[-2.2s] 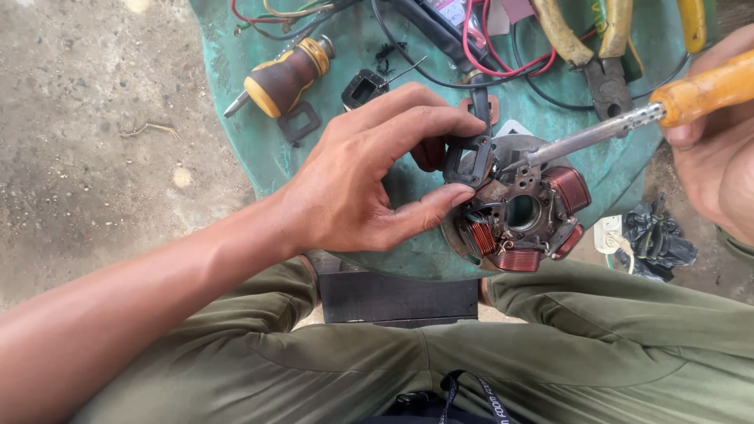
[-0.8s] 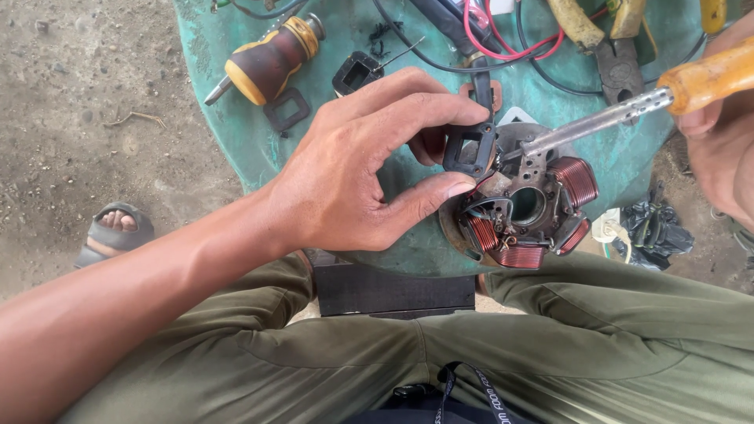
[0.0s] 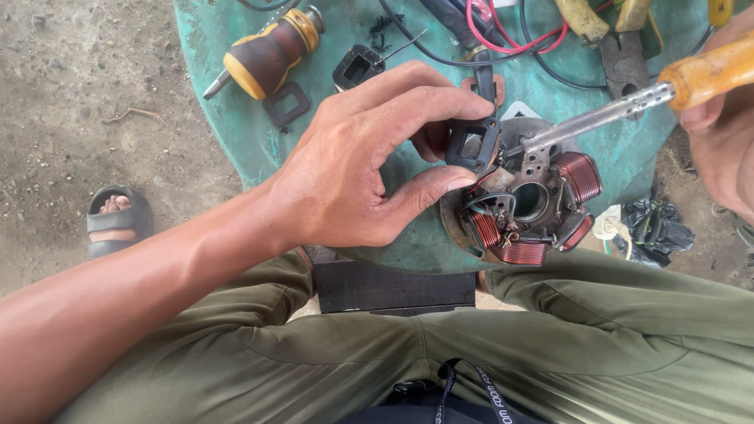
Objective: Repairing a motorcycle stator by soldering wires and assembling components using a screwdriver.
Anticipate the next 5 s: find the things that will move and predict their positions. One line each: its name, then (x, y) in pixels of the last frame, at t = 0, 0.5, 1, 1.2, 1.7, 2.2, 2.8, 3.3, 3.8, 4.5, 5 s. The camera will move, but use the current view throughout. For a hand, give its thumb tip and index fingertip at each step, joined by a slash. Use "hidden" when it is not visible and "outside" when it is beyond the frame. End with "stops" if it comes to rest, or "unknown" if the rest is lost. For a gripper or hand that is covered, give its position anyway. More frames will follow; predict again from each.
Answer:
right hand: (684, 105)/(699, 80) (695, 88)/(704, 77) (724, 68)/(712, 93) (690, 83)/(709, 85) (687, 83)/(695, 77) (677, 95)/(703, 96) (686, 86)/(702, 85) (672, 72)/(690, 78) (675, 70)/(697, 63) (685, 63)/(698, 74) (686, 63)/(701, 66)

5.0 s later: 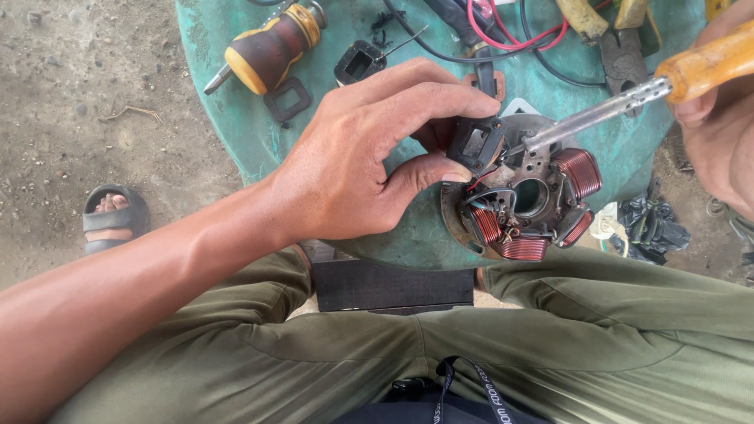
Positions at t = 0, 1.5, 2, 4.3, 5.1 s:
orange-handled soldering iron: (666, 85) (661, 91) (657, 90) (667, 95) (675, 98)
left hand: (470, 160)/(487, 108) (468, 161)/(490, 110) (467, 160)/(489, 111) (461, 162)/(487, 125) (462, 162)/(485, 120)
right hand: (682, 64)/(697, 68) (660, 78)/(686, 80) (658, 87)/(677, 79) (680, 71)/(706, 88) (704, 90)/(715, 101)

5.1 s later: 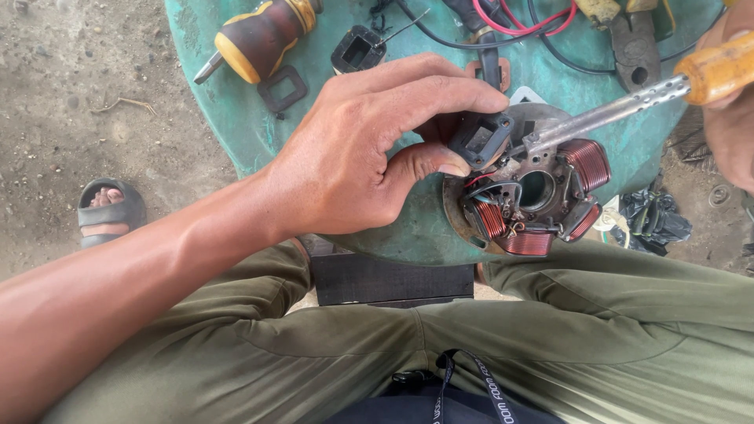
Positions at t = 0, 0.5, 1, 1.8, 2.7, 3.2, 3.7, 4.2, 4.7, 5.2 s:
orange-handled soldering iron: (683, 84) hidden hidden (606, 145) (599, 145) (599, 145) (598, 145) (598, 144) (664, 147) outside
wound coil on black bobbin: (482, 139) (477, 132) (482, 141) (426, 132) (428, 132) (423, 133) (423, 132) (423, 133) (452, 129) (483, 132)
left hand: (469, 149)/(495, 103) (465, 143)/(489, 92) (470, 172)/(479, 98) (419, 164)/(420, 91) (422, 161)/(420, 90) (417, 161)/(413, 89) (417, 162)/(413, 92) (417, 162)/(414, 91) (446, 162)/(446, 92) (475, 157)/(487, 91)

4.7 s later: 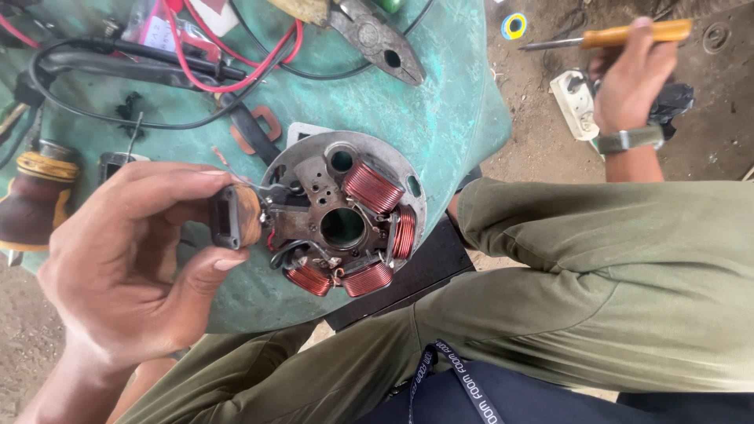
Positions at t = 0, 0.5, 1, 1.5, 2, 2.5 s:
orange-handled soldering iron: (598, 38) outside (532, 23) (478, 75) stops
left hand: (237, 255)/(215, 182) (248, 247)/(229, 176) (266, 248)/(233, 187) (263, 240)/(232, 187) stops
right hand: (647, 21)/(627, 28) outside outside (588, 1)/outside (582, 8)/(527, 44) (575, 6)/(519, 51)

